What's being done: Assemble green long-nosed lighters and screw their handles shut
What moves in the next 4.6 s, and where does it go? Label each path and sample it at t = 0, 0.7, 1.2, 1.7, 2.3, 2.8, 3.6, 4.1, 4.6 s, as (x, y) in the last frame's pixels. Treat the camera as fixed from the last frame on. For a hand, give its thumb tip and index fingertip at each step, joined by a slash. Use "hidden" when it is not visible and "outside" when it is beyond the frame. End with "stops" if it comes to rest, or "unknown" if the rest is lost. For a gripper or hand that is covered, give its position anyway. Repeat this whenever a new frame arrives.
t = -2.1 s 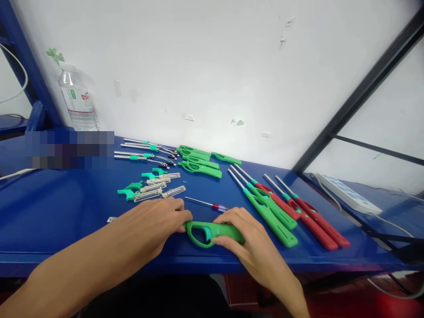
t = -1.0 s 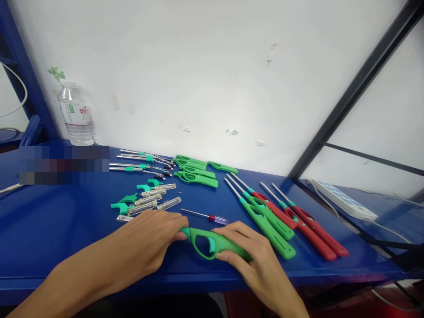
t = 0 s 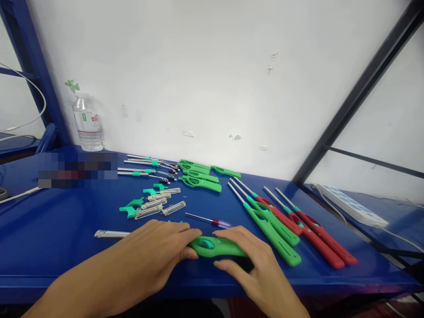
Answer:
green long-nosed lighter: (211, 246) (208, 251) (198, 243) (206, 245) stops
small screwdriver with red and clear handle: (212, 221) (212, 221) (212, 221) (212, 221) (223, 217) (224, 216) (229, 213) (242, 221) (244, 224)
left hand: (180, 252)/(201, 243) (180, 246)/(195, 257) (169, 225)/(186, 226) (156, 204)/(172, 209) (189, 199)/(185, 197) (183, 188)/(183, 195) unknown
right hand: (217, 257)/(212, 239) (216, 254)/(208, 245) (226, 240)/(215, 239) (231, 234)/(222, 233) (241, 227)/(229, 230) (244, 225)/(231, 228) (247, 225)/(238, 219) (269, 219)/(262, 209) (272, 224)/(267, 217)

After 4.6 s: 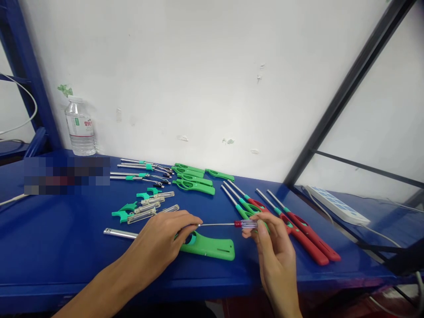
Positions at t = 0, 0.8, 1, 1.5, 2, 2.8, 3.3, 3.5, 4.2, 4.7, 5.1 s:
small screwdriver with red and clear handle: (233, 224) (232, 225) (232, 224) (233, 225) (233, 224) (232, 224) (233, 226) (236, 227) (247, 237) (261, 233) (258, 229)
right hand: (258, 223)/(254, 217) (257, 223)/(254, 218) (258, 223)/(255, 219) (257, 224)/(255, 219) (257, 224)/(255, 220) (251, 226)/(252, 222) (252, 226)/(254, 225) (254, 225)/(256, 225) (268, 234)/(271, 238) (271, 225)/(271, 221) (264, 220)/(264, 215)

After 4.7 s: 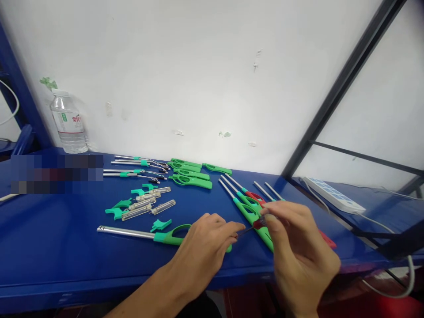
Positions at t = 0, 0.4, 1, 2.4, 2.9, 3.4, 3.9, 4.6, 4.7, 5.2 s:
green long-nosed lighter: (182, 238) (182, 238) (179, 238) (162, 242) (158, 243) stops
small screwdriver with red and clear handle: (254, 226) (251, 222) (239, 221) (223, 215) (221, 214) (220, 216) (221, 214) stops
left hand: (232, 236)/(246, 230) (224, 233)/(241, 230) (221, 242)/(232, 239) (200, 240)/(212, 232) stops
right hand: (266, 217)/(265, 213) (259, 212)/(258, 207) (240, 213)/(236, 207) (214, 196)/(225, 211) (214, 195)/(233, 210) (223, 191)/(215, 211) (217, 194)/(217, 201) (216, 200)/(218, 203) (222, 193)/(216, 207) (211, 199)/(224, 201)

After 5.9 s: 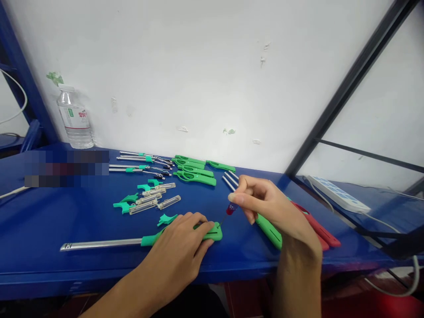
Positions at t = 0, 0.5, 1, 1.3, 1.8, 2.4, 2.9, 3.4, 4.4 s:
right hand: (223, 196)/(240, 205) (231, 186)/(223, 202) (223, 192)/(233, 195) (230, 182)/(222, 198) (221, 196)/(239, 200) (226, 189)/(222, 203) (222, 191)/(228, 202) (222, 192)/(226, 200) (224, 181)/(234, 193)

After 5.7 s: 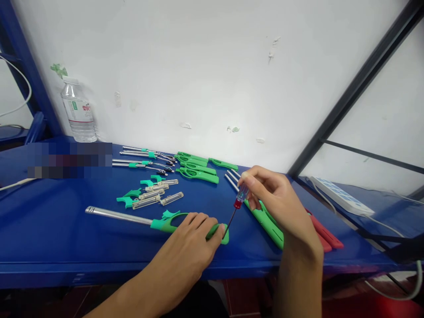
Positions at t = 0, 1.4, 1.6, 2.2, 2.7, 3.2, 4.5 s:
green long-nosed lighter: (175, 225) (205, 218) (206, 216) (205, 218) (218, 228) (243, 241) (256, 234)
small screwdriver with red and clear handle: (237, 207) (240, 209) (239, 209) (242, 208) (247, 205) (247, 203) (231, 192)
left hand: (200, 242)/(224, 230) (223, 247)/(232, 249) (219, 246)/(235, 244) (205, 255)/(235, 256) (236, 279)/(249, 271) (254, 299)/(256, 295) (143, 163)/(147, 162)
right hand: (237, 173)/(239, 190) (236, 173)/(238, 190) (236, 173)/(239, 190) (238, 170)/(241, 189) (246, 168)/(246, 186) (249, 167)/(248, 184) (218, 195)/(223, 201)

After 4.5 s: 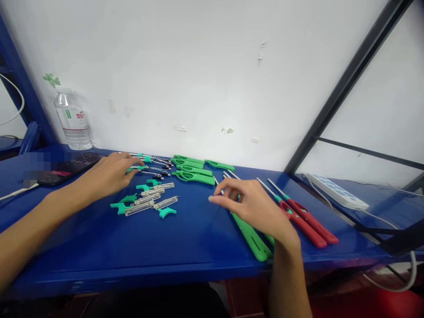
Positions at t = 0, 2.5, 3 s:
small screwdriver with red and clear handle: (221, 193) (222, 203) (221, 203)
left hand: (136, 169)/(141, 168) (153, 229)/(152, 236) unknown
right hand: (208, 197)/(214, 202) (217, 229)/(217, 225) (217, 230)/(217, 225)

